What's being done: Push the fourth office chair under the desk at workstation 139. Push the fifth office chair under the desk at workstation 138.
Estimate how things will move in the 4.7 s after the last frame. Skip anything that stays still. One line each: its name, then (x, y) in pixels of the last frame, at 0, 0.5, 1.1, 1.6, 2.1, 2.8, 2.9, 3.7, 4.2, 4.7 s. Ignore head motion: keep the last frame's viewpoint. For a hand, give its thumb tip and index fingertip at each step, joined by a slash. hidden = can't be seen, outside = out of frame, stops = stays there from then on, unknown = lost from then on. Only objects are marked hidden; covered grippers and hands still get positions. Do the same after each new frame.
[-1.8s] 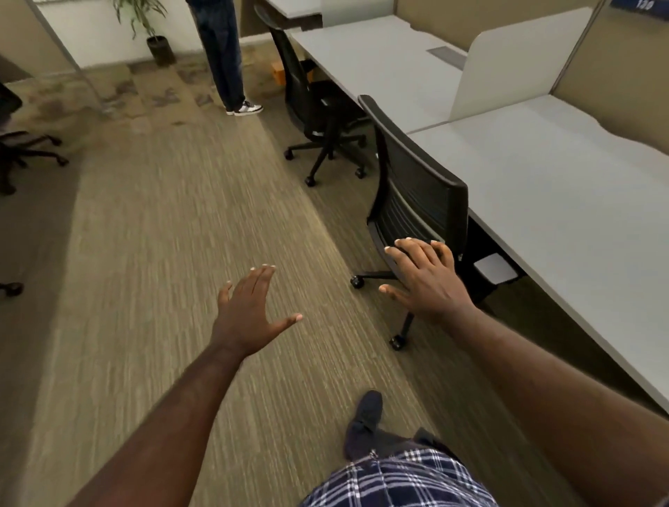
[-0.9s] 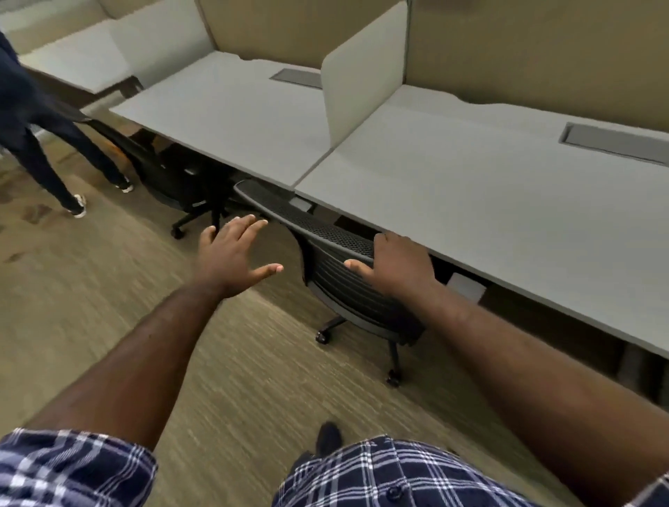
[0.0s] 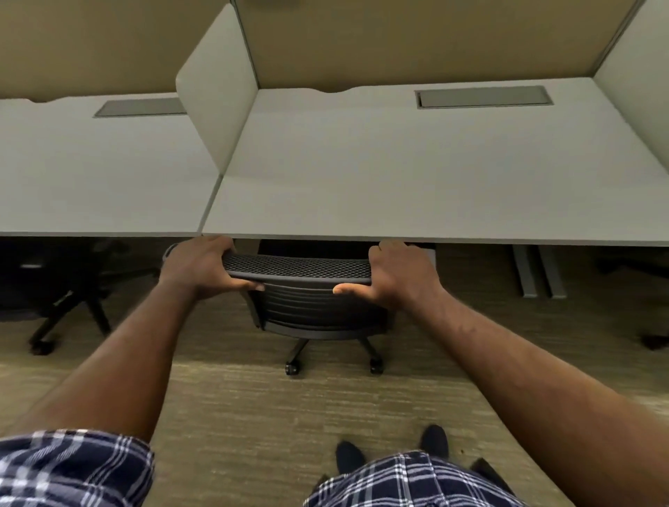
black mesh-back office chair: (317, 300) (322, 297) (355, 296) (406, 285) (448, 276) (466, 264) (468, 263) (469, 265) (431, 262) (431, 262)
left hand: (264, 288)/(234, 261) (276, 283)/(244, 258) (324, 280)/(288, 254) (395, 267)/(351, 241) (457, 249)/(404, 228) (484, 229)/(429, 211) (486, 228)/(431, 211) (481, 230)/(434, 206) (360, 320)/(329, 273) (183, 476)/(136, 441)
right hand: (336, 290)/(382, 269) (348, 288)/(392, 267) (397, 285)/(437, 264) (479, 269)/(504, 250) (540, 248)/(561, 233) (561, 228)/(577, 216) (565, 226)/(578, 214) (551, 234)/(554, 211) (400, 303)/(392, 266) (235, 398)/(235, 354)

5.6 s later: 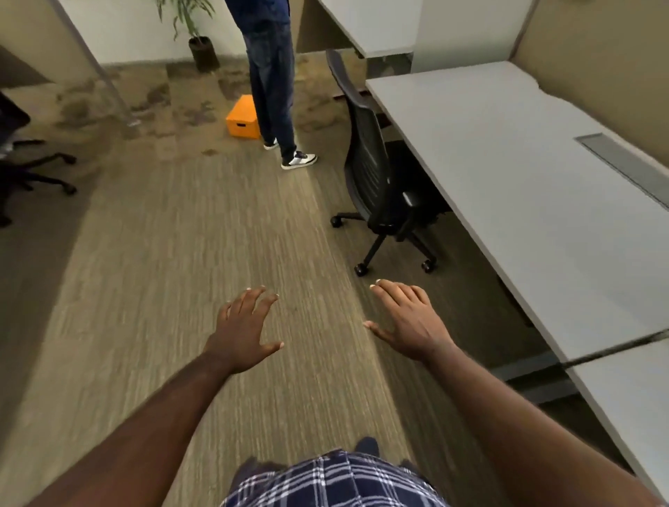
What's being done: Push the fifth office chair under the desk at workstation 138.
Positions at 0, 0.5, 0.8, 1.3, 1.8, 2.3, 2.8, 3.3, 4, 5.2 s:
black mesh-back office chair: (378, 178) (378, 178) (378, 178) (378, 178) (368, 180) (374, 188) (372, 196) (375, 204) (398, 231) (419, 243)
left hand: (283, 337)/(273, 289) (248, 222)/(239, 188) (240, 175)/(235, 144) (283, 117)/(285, 90) (314, 92)/(324, 69) (332, 80)/(347, 69) (331, 82)/(344, 78) (335, 84)/(347, 84) (364, 104)/(375, 102) (394, 113)/(403, 113)
right hand: (363, 317)/(370, 278) (305, 208)/(315, 183) (294, 162)/(309, 142) (330, 102)/(348, 85) (333, 103)/(357, 89) (335, 87)/(358, 103) (337, 90)/(360, 108) (345, 103)/(370, 119) (376, 120)/(402, 143) (411, 131)/(440, 157)

